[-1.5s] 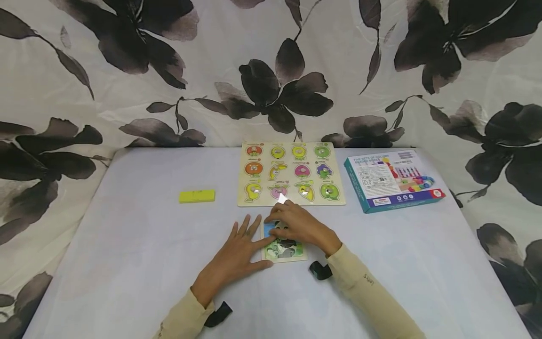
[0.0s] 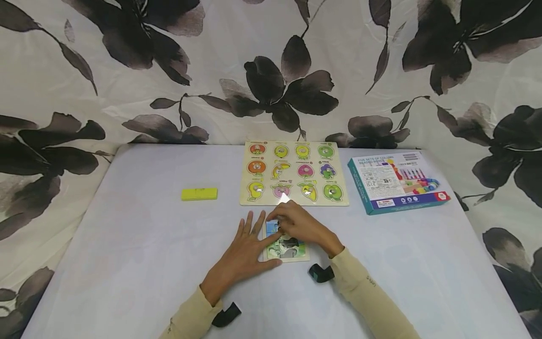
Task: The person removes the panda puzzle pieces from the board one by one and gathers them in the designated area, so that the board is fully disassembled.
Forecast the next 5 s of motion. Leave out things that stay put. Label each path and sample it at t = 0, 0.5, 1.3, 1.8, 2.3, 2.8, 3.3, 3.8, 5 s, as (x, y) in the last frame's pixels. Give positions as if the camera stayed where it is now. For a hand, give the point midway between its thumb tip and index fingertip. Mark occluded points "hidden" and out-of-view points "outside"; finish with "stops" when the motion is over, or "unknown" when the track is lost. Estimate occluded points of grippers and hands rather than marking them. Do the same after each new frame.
blue sky corner puzzle piece: (271, 227) (272, 228) (272, 224) (303, 218) (318, 222) stops
right hand: (266, 220) (266, 222) (268, 219) (298, 213) (312, 217) (311, 220) (310, 220) (308, 217) (269, 226)

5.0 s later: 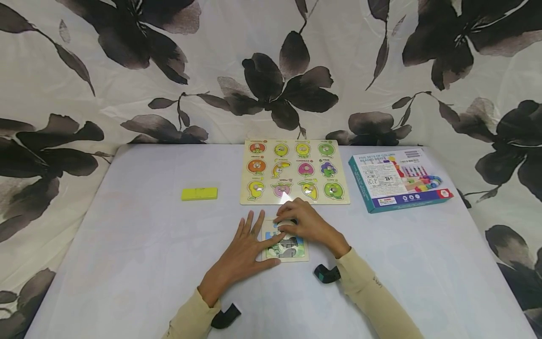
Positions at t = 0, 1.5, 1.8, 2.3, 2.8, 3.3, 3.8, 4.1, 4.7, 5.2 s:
panda face puzzle piece: (285, 224) (285, 224) (285, 223) (287, 219) (300, 214) (321, 210) (336, 212) (339, 214) (338, 219) (338, 221)
right hand: (269, 225) (275, 225) (275, 224) (278, 219) (292, 214) (312, 210) (325, 211) (329, 214) (330, 219) (329, 220)

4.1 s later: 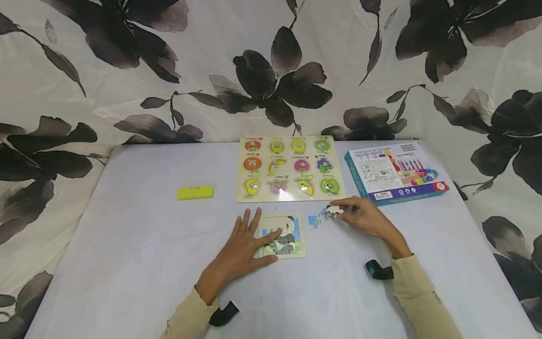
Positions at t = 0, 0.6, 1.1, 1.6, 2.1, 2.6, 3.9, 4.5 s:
right hand: (325, 210) (326, 215) (325, 217) (325, 219) (323, 215) (300, 211) (281, 229) (282, 227)

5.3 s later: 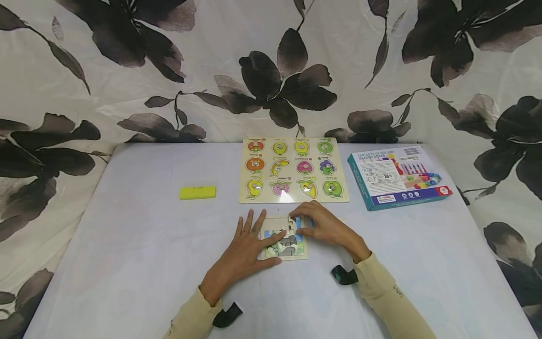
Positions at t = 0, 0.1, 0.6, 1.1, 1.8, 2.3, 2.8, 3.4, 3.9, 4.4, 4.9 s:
panda ear corner puzzle piece: (296, 223) (295, 223) (295, 223) (295, 223) (303, 219) (315, 216) (331, 216) (347, 219) (355, 221) stops
right hand: (284, 224) (284, 224) (283, 224) (285, 223) (296, 217) (308, 213) (324, 214) (339, 217) (346, 219) stops

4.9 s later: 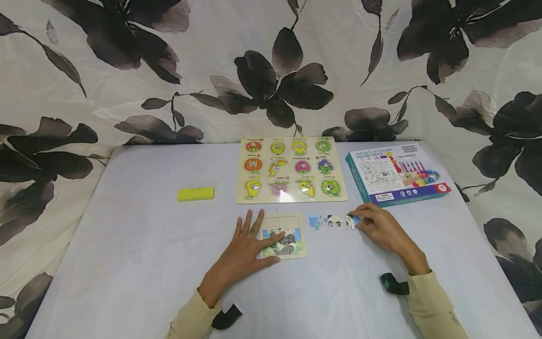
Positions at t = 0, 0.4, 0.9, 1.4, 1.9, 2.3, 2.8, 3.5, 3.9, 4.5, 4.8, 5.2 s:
blue and green edge puzzle piece: hidden hidden hidden hidden (268, 232) (268, 232) (268, 231) (269, 230) (268, 230) (269, 229) (269, 227) (275, 222)
right hand: (345, 219) (344, 219) (330, 211) (278, 219) (263, 226) (262, 227) (260, 228) (262, 229) (262, 227) (262, 227) (263, 225) (270, 220)

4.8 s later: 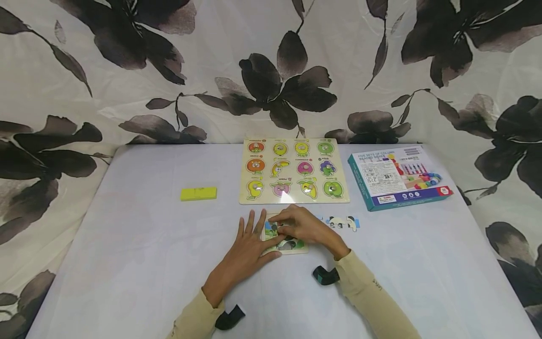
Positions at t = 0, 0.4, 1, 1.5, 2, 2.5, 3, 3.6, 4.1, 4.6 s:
blue and green edge puzzle piece: (272, 228) (278, 223) (295, 219) (309, 223) (319, 230) (322, 236) (322, 239) (321, 239) (323, 239) hidden
right hand: (266, 226) (272, 221) (291, 218) (305, 220) (315, 227) (319, 235) (318, 237) (318, 236) (319, 230) (289, 221)

